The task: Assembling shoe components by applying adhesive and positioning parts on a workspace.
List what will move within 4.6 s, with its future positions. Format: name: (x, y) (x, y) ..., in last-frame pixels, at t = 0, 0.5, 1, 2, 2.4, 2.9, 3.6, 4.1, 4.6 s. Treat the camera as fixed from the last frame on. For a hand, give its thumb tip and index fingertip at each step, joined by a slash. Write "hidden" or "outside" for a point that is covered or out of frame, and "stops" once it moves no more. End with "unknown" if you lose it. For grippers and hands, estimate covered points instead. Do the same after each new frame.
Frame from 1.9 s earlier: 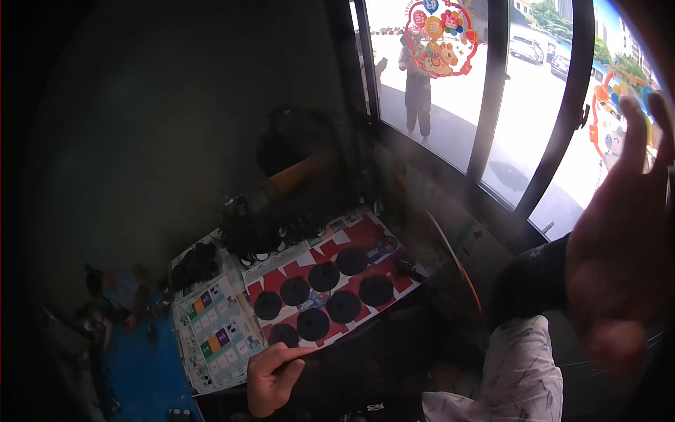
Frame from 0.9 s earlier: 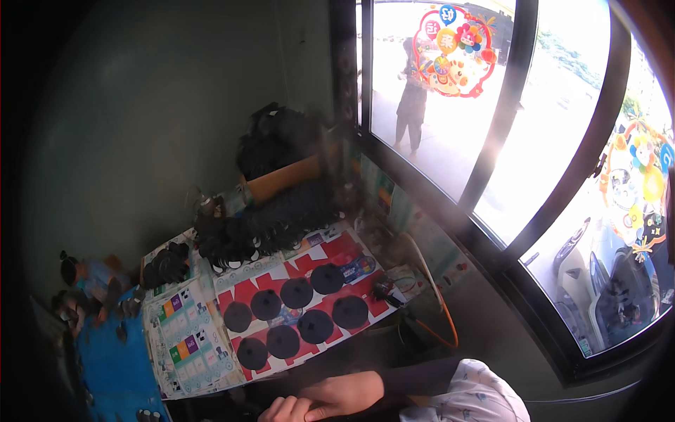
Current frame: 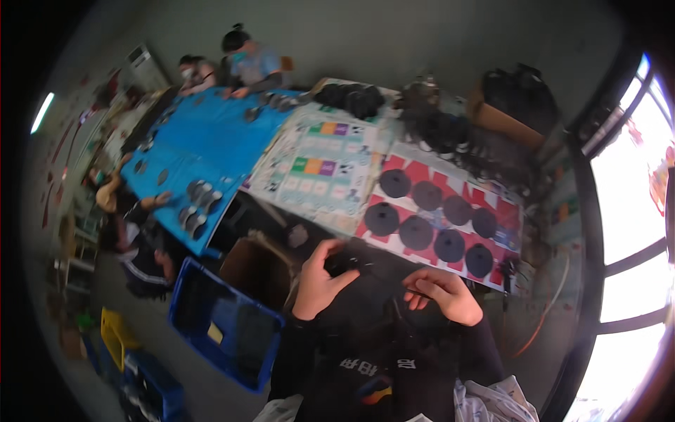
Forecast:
left hand: (355, 269)/(344, 242) (301, 279)/(293, 269) (309, 262)/(299, 255) (330, 258)/(321, 252) (314, 274)/(301, 266) (332, 279)/(335, 255) (176, 204)/(179, 188) (226, 272)/(229, 267) (426, 326)/(440, 282)
right hand: (419, 281)/(407, 280) (326, 282)/(316, 256) (333, 276)/(315, 252) (253, 175)/(274, 148) (255, 186)/(251, 175) (286, 169)/(282, 161) (274, 329)/(273, 295) (408, 247)/(402, 238) (582, 185)/(564, 167)

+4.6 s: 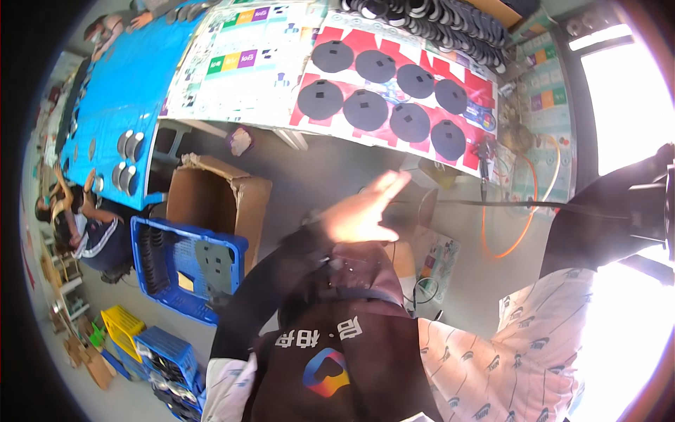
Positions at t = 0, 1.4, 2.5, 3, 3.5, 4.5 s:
thin black cable: (496, 204) (469, 253) (452, 221) (449, 260) (442, 260) (427, 204)
left hand: (395, 235)/(408, 174) (466, 227)/(470, 220) (424, 169)/(431, 164) (425, 260)/(434, 250) (422, 248)/(432, 233) (383, 280)/(380, 273)

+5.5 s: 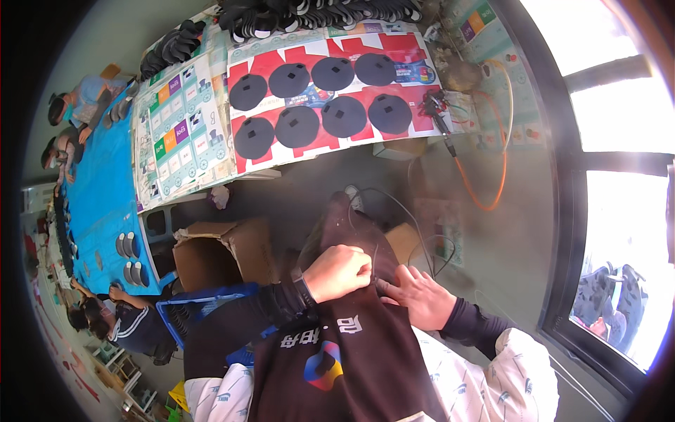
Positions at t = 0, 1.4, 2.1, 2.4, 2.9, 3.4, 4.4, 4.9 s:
thin black cable: (376, 258) (373, 231) (366, 239) (357, 237) hidden hidden hidden hidden
thin black cable: hidden hidden hidden hidden (209, 337) (264, 350) (282, 346) (291, 332)
left hand: (368, 273)/(364, 269) (371, 261)/(370, 258) (359, 277)/(361, 270) (233, 201)/(242, 190) unknown
right hand: (384, 301)/(383, 286) (382, 277)/(389, 268) (377, 278)/(376, 274) (379, 262)/(380, 246) (279, 301)/(274, 292) (229, 366)/(240, 369) (269, 333)/(253, 333) (277, 351)/(272, 353)

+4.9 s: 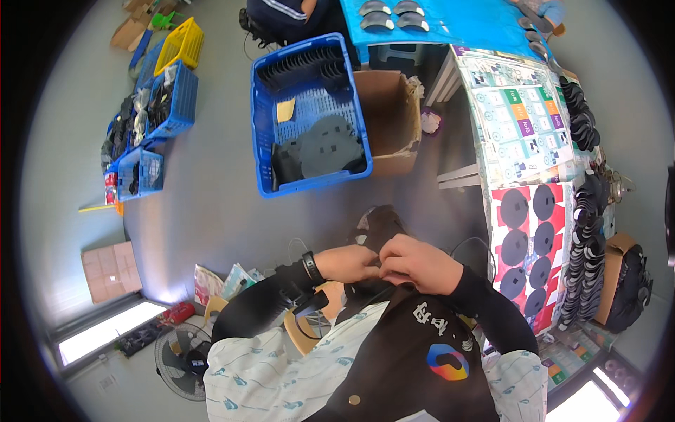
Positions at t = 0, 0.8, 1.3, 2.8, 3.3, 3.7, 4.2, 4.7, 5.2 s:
thin black cable: (378, 264) (392, 277) (378, 273) hidden hidden hidden hidden hidden hidden
left hand: (382, 272)/(378, 263) (380, 285)/(382, 277) (376, 285)/(379, 277) (379, 297)/(392, 285) (382, 297)/(398, 281) (357, 309)/(298, 262) (314, 321)/(126, 339) (372, 290)/(375, 282) (372, 292)/(377, 286)
right hand: (391, 275)/(390, 270) (411, 264)/(401, 263) (396, 280)/(387, 278) (386, 267)/(388, 275) (389, 259)/(382, 268) (390, 272)/(384, 273) (393, 273)/(384, 274) (386, 272)/(381, 279) (381, 266)/(380, 276)

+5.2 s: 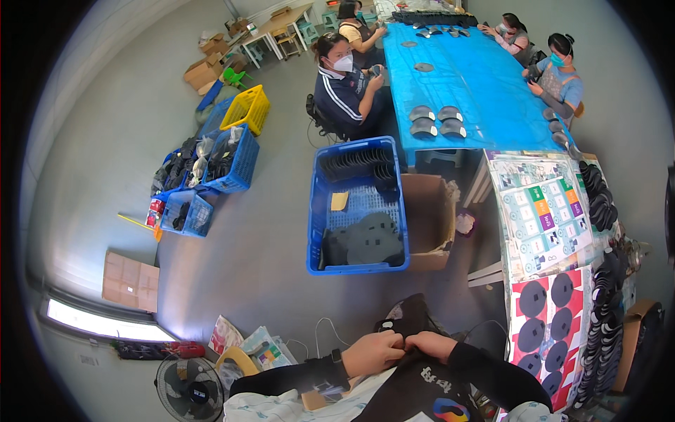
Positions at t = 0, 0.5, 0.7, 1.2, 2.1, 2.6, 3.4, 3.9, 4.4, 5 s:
left hand: (394, 359)/(400, 355) (395, 361)/(396, 358) (390, 362)/(392, 357) (398, 361)/(411, 352) (406, 357)/(418, 352) (404, 363)/(411, 358) (403, 361)/(415, 355) (390, 362)/(398, 359) (404, 357)/(418, 349) (408, 352)/(423, 341)
right hand: (405, 342)/(403, 351) (407, 341)/(403, 349) (408, 339)/(404, 348) (413, 340)/(411, 339) (457, 371)/(560, 295) (470, 345)/(479, 320) (425, 340)/(417, 339) (518, 259)/(573, 228) (390, 317)/(367, 291) (420, 342)/(408, 334)

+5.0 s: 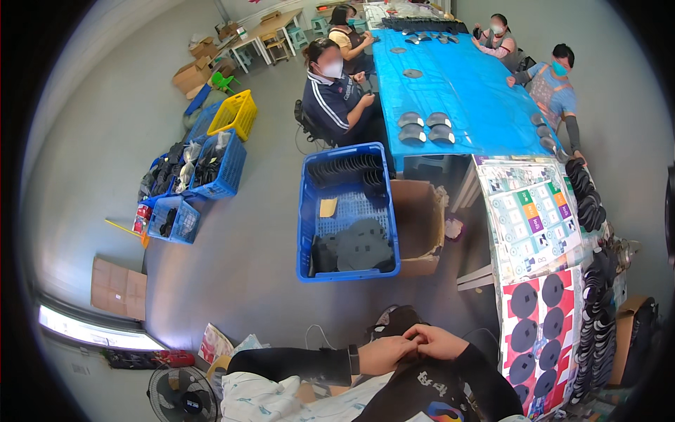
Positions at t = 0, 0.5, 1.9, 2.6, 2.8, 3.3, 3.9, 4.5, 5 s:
left hand: (405, 359)/(420, 346) (399, 359)/(412, 352) (391, 329)/(402, 325) (386, 363)/(403, 358) (384, 365)/(401, 359) (388, 365)/(402, 359) (391, 363)/(402, 359) (386, 368)/(398, 358) (387, 360)/(395, 352)

